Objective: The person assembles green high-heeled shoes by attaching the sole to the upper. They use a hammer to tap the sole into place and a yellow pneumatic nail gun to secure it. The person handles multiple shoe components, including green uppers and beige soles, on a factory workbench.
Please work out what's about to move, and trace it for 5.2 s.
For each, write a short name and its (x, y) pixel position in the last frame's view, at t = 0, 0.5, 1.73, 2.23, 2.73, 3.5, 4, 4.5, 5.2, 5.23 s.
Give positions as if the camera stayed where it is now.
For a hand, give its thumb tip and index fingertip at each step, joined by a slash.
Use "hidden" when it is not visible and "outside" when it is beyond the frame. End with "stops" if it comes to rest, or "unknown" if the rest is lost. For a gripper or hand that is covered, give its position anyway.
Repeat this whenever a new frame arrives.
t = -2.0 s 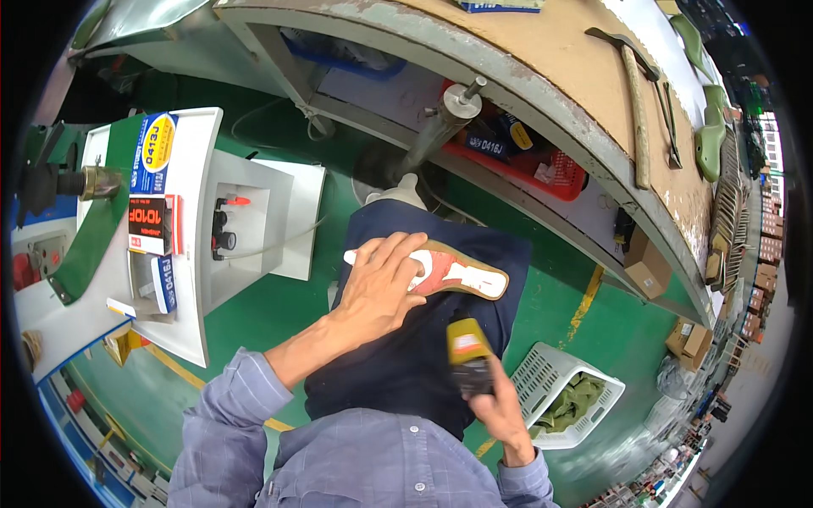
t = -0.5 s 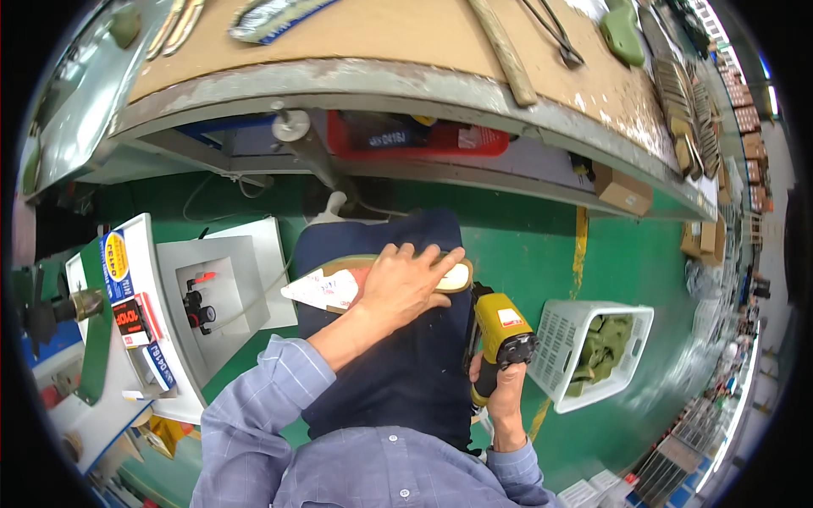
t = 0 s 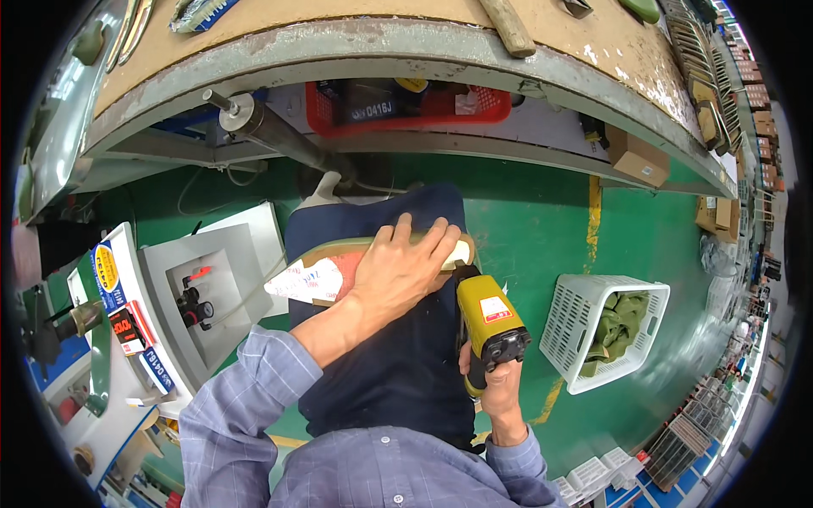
pointed green shoe last with insole: (368, 269) (369, 265) (172, 245) hidden hidden hidden hidden hidden hidden hidden
green square-toed shoe last: hidden hidden outside outside outside outside outside outside (123, 25) (109, 14)
orange and tan silver-edged insole: hidden hidden (138, 1) (138, 1) (138, 1) outside outside (76, 140) hidden hidden
left hand: (436, 277)/(450, 227) (436, 275)/(449, 224) (175, 237)/(240, 230) unknown
right hand: (502, 371)/(463, 356) (505, 362)/(463, 349) (545, 168)/(554, 159) (512, 240)/(511, 238) (493, 220)/(499, 225) outside outside outside (74, 156)/(200, 70) (80, 151)/(211, 32)

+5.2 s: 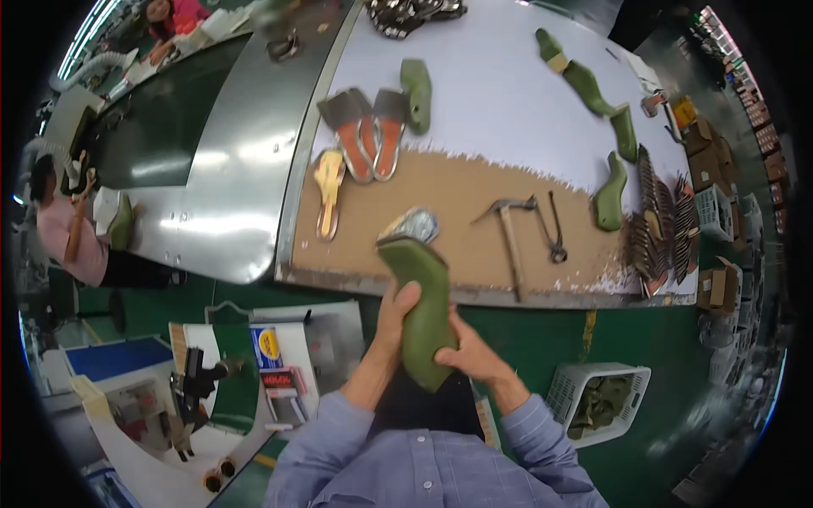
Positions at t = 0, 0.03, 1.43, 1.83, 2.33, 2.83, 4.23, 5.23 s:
wooden-handled hammer: (509, 232) (509, 232) (509, 232) (509, 232) (509, 232) (509, 232) (513, 313) (467, 346)
green square-toed shoe last: (423, 311) (426, 314) (393, 329) (400, 329) (396, 325) hidden (385, 318) (385, 320)
orange and tan silver-edged insole: (404, 241) (417, 251) (388, 313) stops
left hand: (394, 291)/(418, 276) (409, 294)/(419, 264) (407, 241)/(406, 230) (408, 238)/(405, 234) (408, 264)/(405, 264) (419, 288)/(421, 278) (413, 307)/(416, 304) (417, 311)/(419, 307)
right hand: (419, 351)/(426, 310) (424, 352)/(436, 304) (414, 315)/(407, 293) (414, 315)/(408, 292) (424, 282)/(430, 263) (426, 282)/(417, 289) (507, 338)/(518, 319) (462, 380)/(471, 361)

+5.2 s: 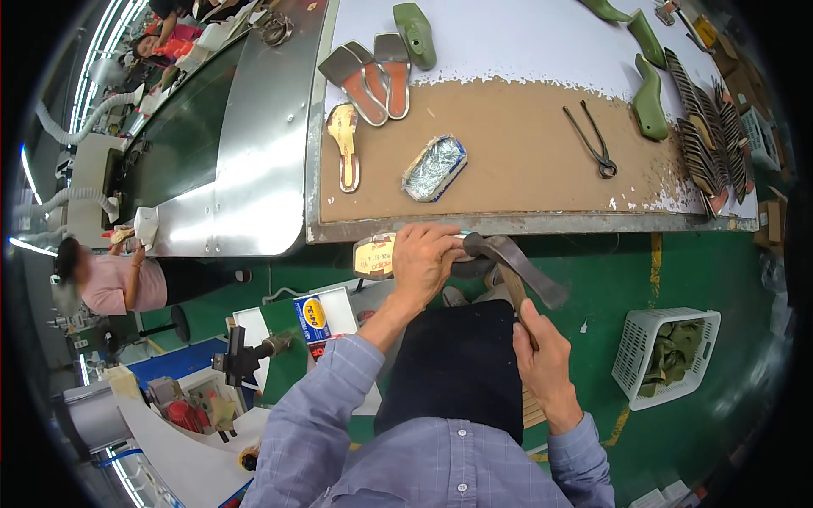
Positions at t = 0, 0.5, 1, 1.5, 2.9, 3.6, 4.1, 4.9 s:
wooden-handled hammer: (512, 279) (534, 265) (523, 276) (586, 292) (549, 247) (547, 181) (549, 175) (552, 166)
green square-toed shoe last: (419, 264) (417, 260) (417, 264) (417, 264) (418, 270) (415, 248) (267, 189) (265, 195)
green square-toed shoe last: (414, 36) (414, 36) (414, 36) (414, 36) (414, 36) (414, 36) (414, 25) (424, 74)
orange and tan silver-edged insole: (417, 254) (419, 250) (418, 254) (417, 255) (417, 260) (328, 210) (283, 184) hidden
orange and tan silver-edged insole: (394, 76) (394, 76) (394, 76) (394, 76) (394, 76) (394, 76) (394, 76) (418, 123)
left hand: (455, 250)/(456, 245) (454, 266)/(445, 229) (456, 263)/(442, 233) (458, 264)/(441, 235) (452, 275)/(426, 208) (417, 250)/(404, 205) (275, 213)/(251, 215) (389, 94)/(400, 87)
right hand: (511, 324)/(517, 296) (527, 291)/(535, 269) (524, 318)/(531, 292) (538, 331)/(545, 310) (533, 300)/(549, 266) (555, 218)/(552, 202) (419, 55)/(441, 40) (451, 138)/(460, 115)

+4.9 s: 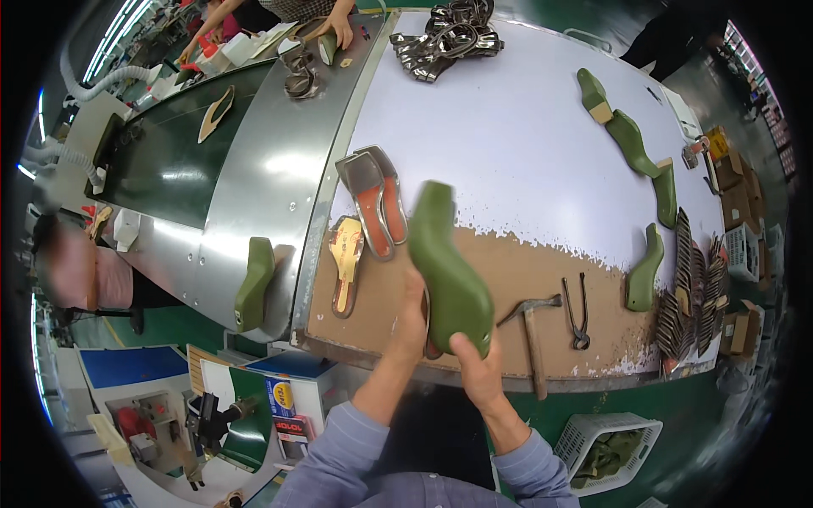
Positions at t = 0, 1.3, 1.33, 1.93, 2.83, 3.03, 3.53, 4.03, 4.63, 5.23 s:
wooden-handled hammer: (532, 334) (532, 334) (532, 334) (532, 334) (502, 419) (465, 445) (477, 421) (481, 460) (471, 424) (512, 355)
green square-toed shoe last: (448, 271) (398, 388) (400, 388) (399, 390) (391, 397) (388, 395) (389, 393) (388, 394) (389, 395) (392, 402)
orange and tan silver-edged insole: (427, 311) (399, 402) (400, 402) (393, 399) (400, 403) (396, 401) (401, 403) (394, 403) (393, 406) (392, 409)
left hand: (407, 268)/(417, 243) (432, 319)/(430, 312) (431, 318)/(430, 312) (420, 358)/(426, 349) (424, 396)/(427, 396) (423, 396)/(423, 393) (409, 406)/(421, 381) (413, 406)/(422, 380) (414, 407)/(421, 382) (424, 406)/(431, 379)
right hand: (453, 339)/(468, 302) (434, 403)/(426, 382) (433, 403)/(425, 382) (432, 401)/(426, 380) (490, 447)/(505, 428) (455, 468)/(461, 454) (465, 444)/(480, 424) (463, 479)/(474, 469) (458, 450)/(466, 445) (510, 394)/(514, 377)

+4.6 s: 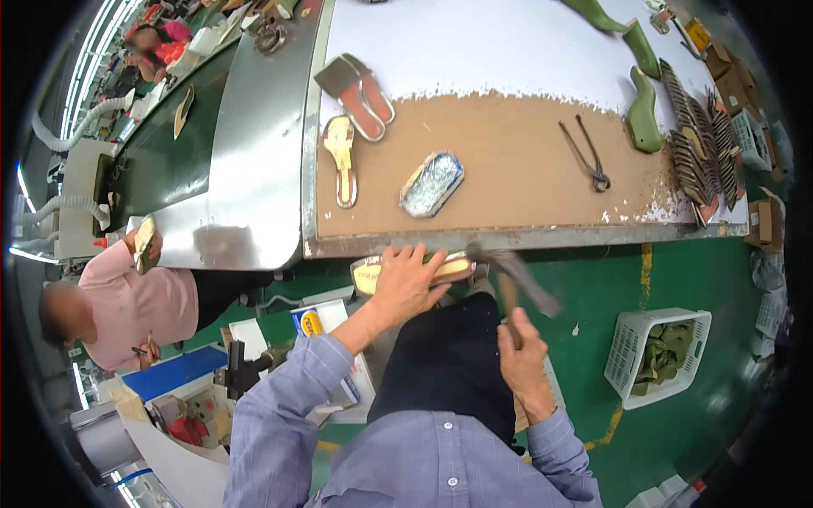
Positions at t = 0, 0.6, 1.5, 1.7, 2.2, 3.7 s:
wooden-handled hammer: (509, 290) (533, 205) (557, 192) stops
green square-toed shoe last: (413, 278) (416, 285) (216, 214) stops
orange and tan silver-edged insole: (413, 271) (418, 278) (232, 217) hidden hidden (233, 214)
green square-toed shoe last: (643, 112) (643, 112) (643, 112) (643, 112) hidden (645, 138)
green shoe last with tan heel block: outside outside outside outside outside (489, 104)
left hand: (444, 287)/(443, 254) (454, 283)/(453, 249) (258, 204)/(238, 204) (322, 171)/(296, 165) (453, 26)/(441, 2) (357, 166)/(326, 151)
right hand: (504, 327)/(512, 320) (544, 253)/(542, 230) (582, 115)/(593, 105) (597, 64)/(613, 62) outside (658, 119)/(642, 124)

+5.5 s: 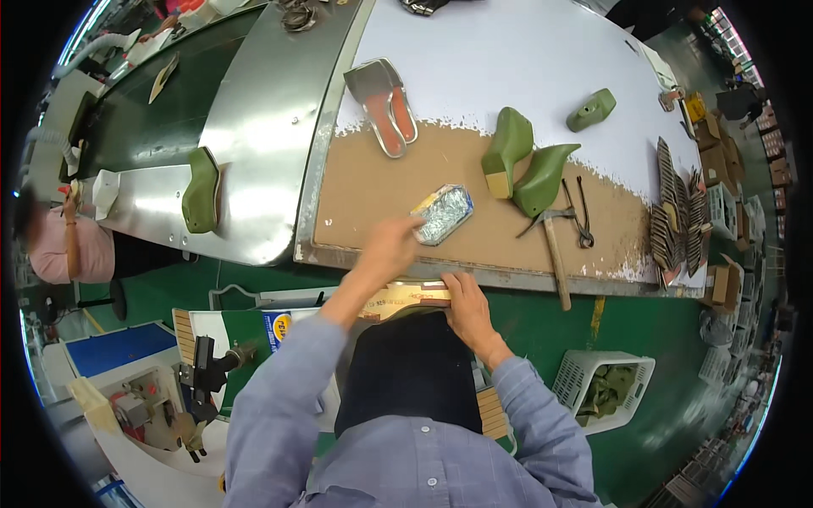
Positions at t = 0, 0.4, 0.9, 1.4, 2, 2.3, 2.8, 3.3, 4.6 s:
wooden-handled hammer: (554, 246) (554, 246) (554, 246) (554, 246) (554, 240) (534, 301) (508, 327) (512, 324) (537, 361)
orange and tan silver-edged insole: (404, 298) (408, 294) (402, 292) stops
green square-toed shoe last: (406, 315) (413, 310) (411, 310) (407, 304) (417, 299) (416, 299) (415, 301) (416, 297) (406, 302)
left hand: (405, 240)/(416, 226) (442, 219)/(439, 216) (434, 213)/(436, 203) (439, 274)/(440, 269) (436, 289)/(441, 286) (437, 291)/(443, 287) (435, 293)/(443, 288) (428, 303)/(433, 271) (420, 308)/(423, 276)
right hand: (454, 301)/(445, 273) (446, 304)/(443, 275) (445, 302)/(442, 275) (442, 303)/(443, 271) (552, 281)/(559, 256) (523, 337)/(536, 315) (498, 374)/(508, 351) (505, 348)/(507, 334) (503, 369)/(510, 361)

